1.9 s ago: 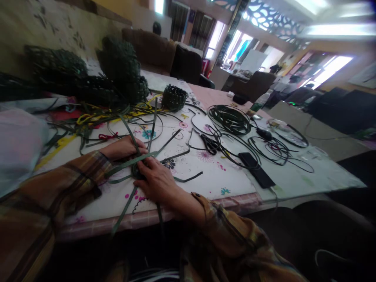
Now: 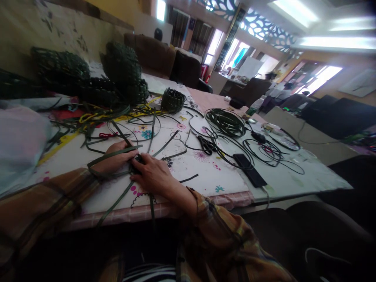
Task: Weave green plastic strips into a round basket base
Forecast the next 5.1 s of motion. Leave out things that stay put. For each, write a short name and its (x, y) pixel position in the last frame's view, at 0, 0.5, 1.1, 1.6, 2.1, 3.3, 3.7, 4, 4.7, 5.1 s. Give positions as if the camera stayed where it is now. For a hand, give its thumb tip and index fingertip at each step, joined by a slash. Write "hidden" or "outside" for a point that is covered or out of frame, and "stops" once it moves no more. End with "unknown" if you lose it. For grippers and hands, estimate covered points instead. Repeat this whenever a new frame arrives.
green woven basket base with radiating strips: (139, 164) (142, 162) (145, 164) stops
left hand: (138, 151)/(135, 152) (138, 163)/(147, 152) (143, 182)/(158, 169) (144, 183)/(158, 169) (143, 181)/(156, 169) (151, 173)/(152, 154) (151, 172)/(152, 152) (151, 172)/(151, 152) (152, 172)/(152, 153) (151, 172)/(154, 154)
right hand: (129, 176)/(132, 162) (129, 176)/(131, 164) (149, 144)/(144, 144) (145, 143)/(145, 147) (157, 147)/(157, 148) (162, 154)/(164, 155) (164, 149)/(166, 151) (165, 148)/(170, 142) (163, 151)/(164, 156) (159, 163)/(157, 166)

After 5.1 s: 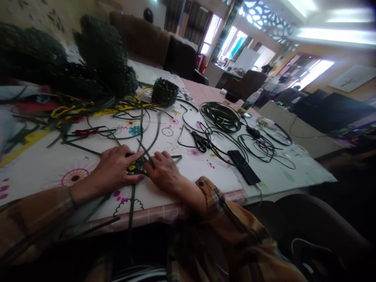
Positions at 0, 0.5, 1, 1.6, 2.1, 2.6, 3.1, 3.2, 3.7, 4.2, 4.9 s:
left hand: (140, 173)/(143, 153) (141, 172)/(146, 156) (142, 171)/(145, 158) (142, 173)/(149, 166) (147, 173)/(149, 167) (146, 171)/(149, 167) (146, 169)/(149, 165) (146, 169)/(149, 164) (149, 170)/(147, 161) (148, 170)/(147, 162) (148, 172)/(148, 165)
right hand: (148, 163)/(146, 167) (152, 171)/(150, 173) (152, 176)/(150, 177) (157, 179)/(151, 174) (153, 174)/(152, 175) (189, 188)/(184, 188) (153, 175)/(149, 175) (151, 178)/(148, 180) (141, 193)/(140, 194) (138, 200)/(134, 195) (137, 197)/(136, 189)

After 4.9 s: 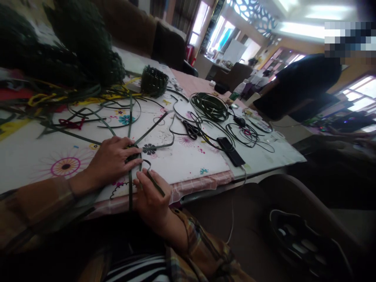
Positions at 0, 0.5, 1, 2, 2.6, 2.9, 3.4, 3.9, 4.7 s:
green woven basket base with radiating strips: (130, 154) (130, 154) (128, 156) (127, 157) (127, 158) (127, 157) (125, 157) (124, 156) (120, 154)
left hand: (141, 158)/(141, 153) (142, 158)/(140, 151) (136, 159)/(140, 152) (131, 167)/(138, 155) (127, 166)/(138, 156) (128, 166)/(138, 154) (123, 163)/(137, 155) (122, 159)/(134, 154) (98, 177)/(108, 172)
right hand: (132, 181)/(130, 175) (121, 188)/(119, 180) (113, 193)/(113, 183) (115, 183)/(107, 179) (111, 184)/(104, 179) (104, 184)/(100, 177) (104, 189)/(105, 189) (115, 181)/(114, 181) (113, 177)/(111, 177)

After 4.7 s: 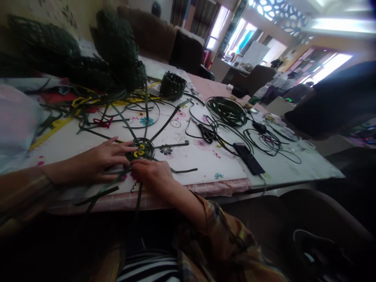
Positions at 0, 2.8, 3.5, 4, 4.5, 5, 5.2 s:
right hand: (134, 172)/(132, 173) (136, 162)/(139, 156) (137, 162)/(139, 163) (135, 167)/(138, 162) (135, 169)/(132, 165) stops

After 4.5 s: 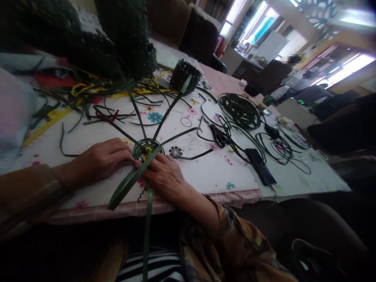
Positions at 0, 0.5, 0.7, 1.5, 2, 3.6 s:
left hand: (131, 159)/(132, 162) (126, 156)/(117, 156) (128, 155)/(115, 158) (124, 153)/(118, 153) (125, 154)/(115, 153) (129, 160)/(118, 160)

